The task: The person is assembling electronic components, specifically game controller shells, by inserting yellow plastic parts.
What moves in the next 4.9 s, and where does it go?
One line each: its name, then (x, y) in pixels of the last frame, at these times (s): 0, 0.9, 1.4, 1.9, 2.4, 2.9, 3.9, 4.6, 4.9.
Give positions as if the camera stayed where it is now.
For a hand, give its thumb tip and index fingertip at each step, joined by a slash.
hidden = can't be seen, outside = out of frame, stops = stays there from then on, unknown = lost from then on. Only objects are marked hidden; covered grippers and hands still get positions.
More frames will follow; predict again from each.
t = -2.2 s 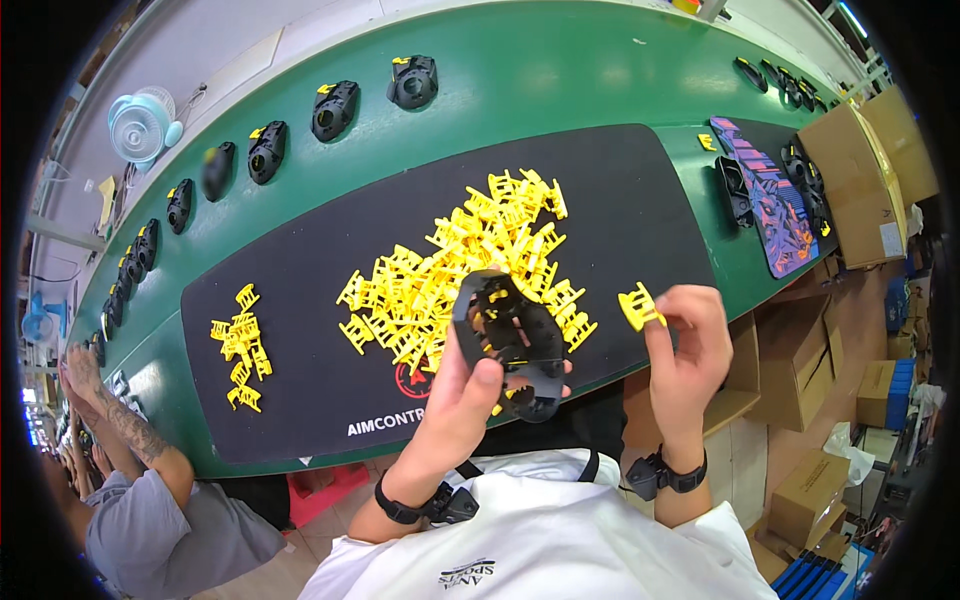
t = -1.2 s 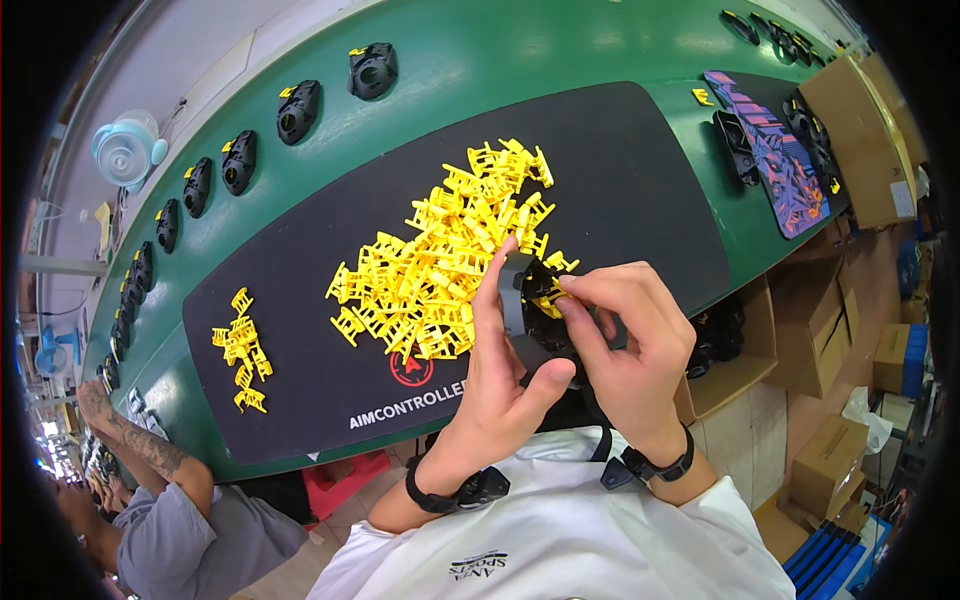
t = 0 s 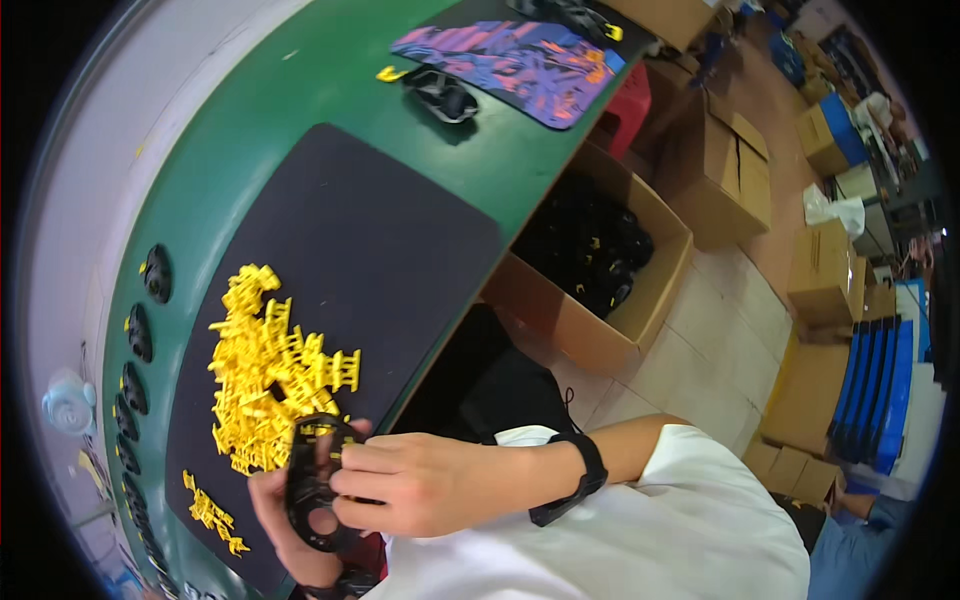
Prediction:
black plastic shell: (318, 480) (158, 275) stops
black plastic shell: hidden hidden (438, 345) (297, 433) (288, 424) (300, 407) (301, 407) (335, 487) (332, 494)
yellow plastic clip: hidden hidden hidden (329, 353) (310, 319) (275, 391) (281, 402) hidden hidden
left hand: (267, 485)/(303, 439) (127, 242)/(115, 225) (312, 408)/(343, 327) (219, 468)/(258, 394) (214, 450)/(247, 385) (249, 435)/(249, 378) (247, 445)/(252, 377) (280, 457)/(317, 435) (306, 490)/(292, 448)
right hand: (384, 521)/(375, 501) (554, 227)/(562, 232) (457, 321)/(453, 298) (342, 346)/(324, 324) (319, 333)/(320, 317) (296, 404)/(281, 386) (294, 394)/(281, 382) (371, 526)/(352, 507) (393, 544)/(381, 524)

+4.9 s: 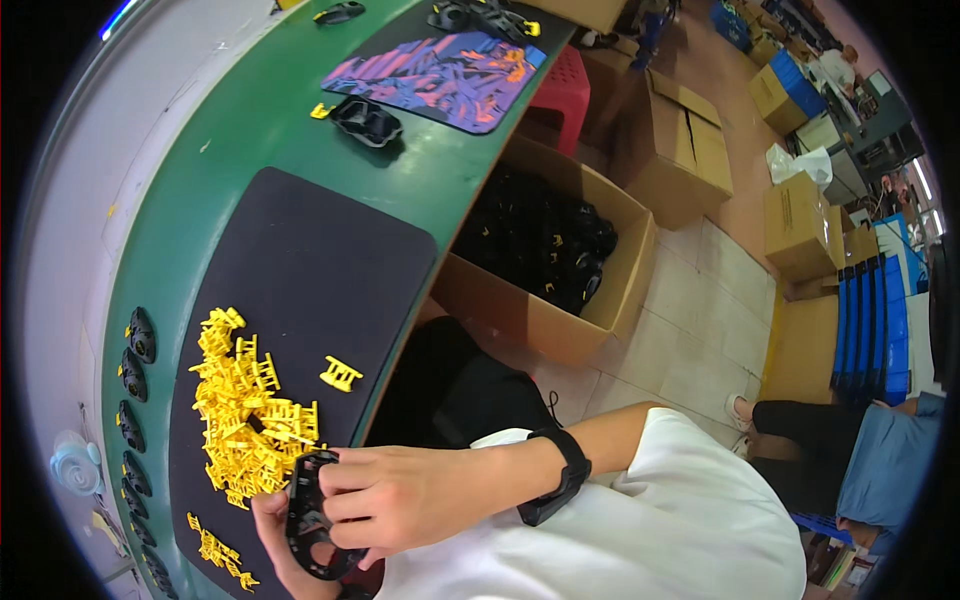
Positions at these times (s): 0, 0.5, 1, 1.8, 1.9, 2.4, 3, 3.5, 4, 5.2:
black plastic shell: (319, 514) (124, 330) (141, 354) stops
black plastic shell: hidden hidden hidden (307, 446) (283, 476) (266, 456) (274, 443) (271, 450) (282, 465) (301, 486)
yellow plastic clip: (341, 374) (341, 374) (341, 374) (341, 374) (341, 374) (348, 368) (262, 422) (258, 427) (268, 448) (307, 479)
left hand: (292, 511)/(275, 473) (132, 326)/(120, 310) (107, 352)/(100, 328) (337, 523)/(283, 422) (284, 522)/(250, 453) (283, 489)/(239, 428) (308, 474)/(243, 416) (304, 481)/(224, 421) (257, 498)/(241, 420) (249, 480)/(296, 421)
right hand: (374, 555)/(359, 535) (539, 289)/(562, 276) (564, 318)/(572, 302) (374, 402)/(335, 360) (325, 427)/(295, 392) (359, 376)/(344, 358) (276, 417)/(254, 401) (277, 417)/(253, 414) (285, 443)/(266, 433) (354, 517)/(315, 491)

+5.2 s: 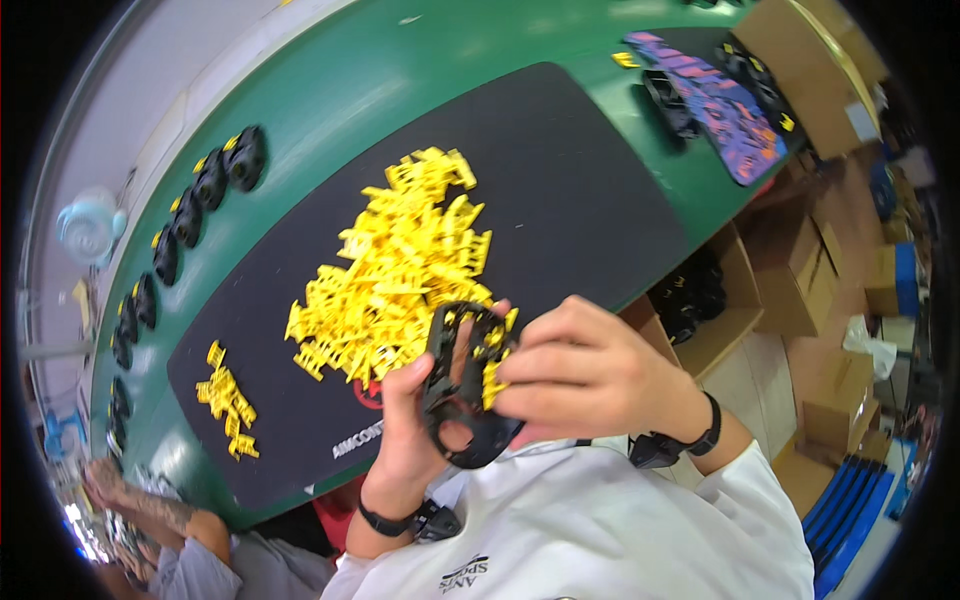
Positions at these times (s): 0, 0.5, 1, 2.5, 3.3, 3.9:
black plastic shell: (468, 384) (356, 329) (242, 148) (243, 164) stops
black plastic shell: hidden hidden hidden (390, 345) (463, 343) (476, 344)
yellow plastic clip: (494, 381) (406, 330) hidden hidden hidden hidden
yellow plastic clip: hidden hidden hidden (537, 228) (464, 309) (461, 323)
left hand: (411, 349)/(486, 309) (336, 299)/(383, 251) (265, 133)/(252, 116) (314, 339)/(377, 267) (490, 407)/(443, 291) (503, 394)/(465, 297)
right hand: (526, 442)/(514, 400) (571, 472)/(570, 396) (682, 269)/(683, 262) (547, 241)/(545, 224) (483, 306)/(462, 285) (498, 320)/(467, 303)

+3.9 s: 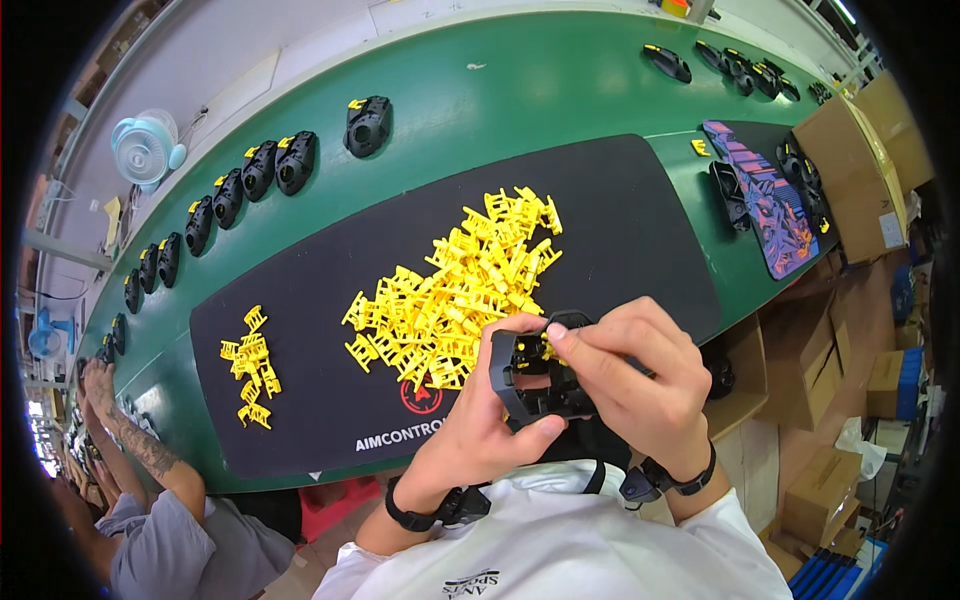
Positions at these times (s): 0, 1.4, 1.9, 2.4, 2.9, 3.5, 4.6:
black plastic shell: (543, 372) (553, 383) (551, 383) (549, 375) (563, 387) (543, 387) (353, 142)
yellow plastic clip: (549, 348) (564, 372) (562, 373) (568, 365) (584, 379) (574, 369) hidden
left hand: (560, 420)/(539, 329) (530, 347)/(559, 307) (527, 335)/(561, 302) (509, 301)/(568, 302) (544, 314)/(580, 306) (488, 290)/(563, 299) (375, 128)/(342, 98)
right hand: (576, 354)/(565, 331) (572, 373)/(568, 331) (570, 377)/(565, 333) (571, 365)/(568, 323) (585, 388)/(581, 338) (595, 445)/(600, 369) (748, 288)/(744, 287)

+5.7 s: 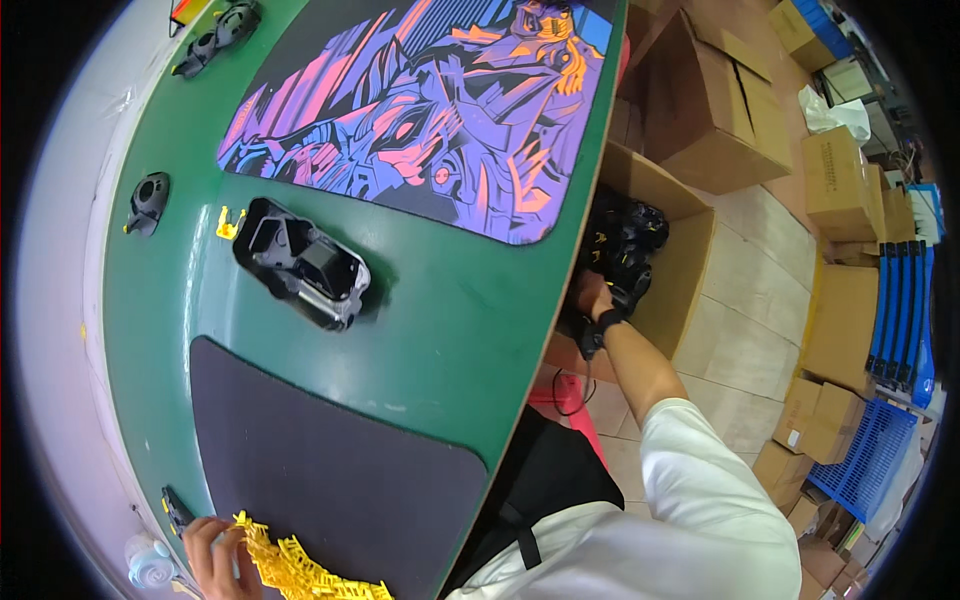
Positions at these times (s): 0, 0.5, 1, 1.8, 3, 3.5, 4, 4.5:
yellow plastic clip: (243, 525) outside outside outside outside outside outside outside
left hand: (235, 547)/(239, 535) outside outside outside outside outside outside outside
right hand: (575, 289)/(577, 279) (554, 564)/(521, 563) outside outside outside outside outside outside

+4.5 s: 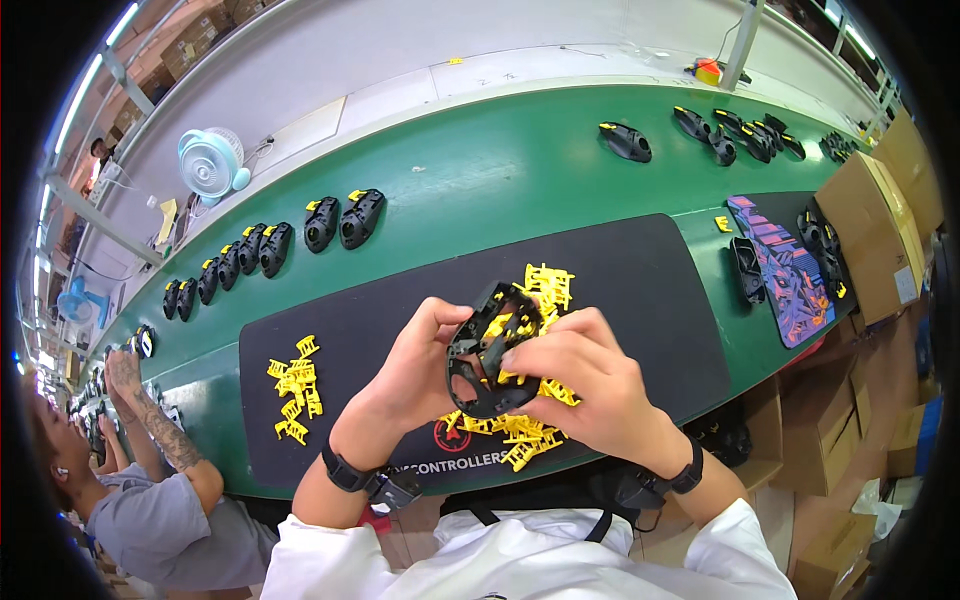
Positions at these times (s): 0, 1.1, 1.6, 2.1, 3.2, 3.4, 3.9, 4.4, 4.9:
black plastic shell: (494, 349) (533, 380) (545, 385) (524, 299) (447, 219) stops
black plastic shell: (626, 142) (626, 142) (626, 142) (626, 142) (626, 142) (626, 142) (626, 142) (626, 142) (591, 135)
yellow plastic clip: (509, 367) (565, 385) (558, 396) (536, 304) hidden hidden hidden hidden hidden
yellow plastic clip: hidden hidden hidden hidden (634, 395) (634, 395) (671, 372) (789, 220) (738, 71)
pile of yellow plastic clips: (525, 367) (525, 367) (525, 367) (525, 367) (600, 291) (618, 293) (614, 295) stops
left hand: (452, 306)/(505, 323) (491, 342)/(552, 317) (517, 341)/(560, 341) (506, 244)/(536, 263) (574, 353)/(569, 276) (582, 426)/(591, 338) (620, 389)/(634, 334) (623, 197)/(606, 170) (611, 151)/(589, 121)
right hand: (521, 405)/(521, 369) (571, 436)/(578, 397) (575, 444)/(565, 405) (557, 379)/(548, 312) (623, 299)/(635, 252) (659, 368)/(679, 330) (670, 374)/(681, 367) (803, 232)/(790, 212) (753, 84)/(736, 59)

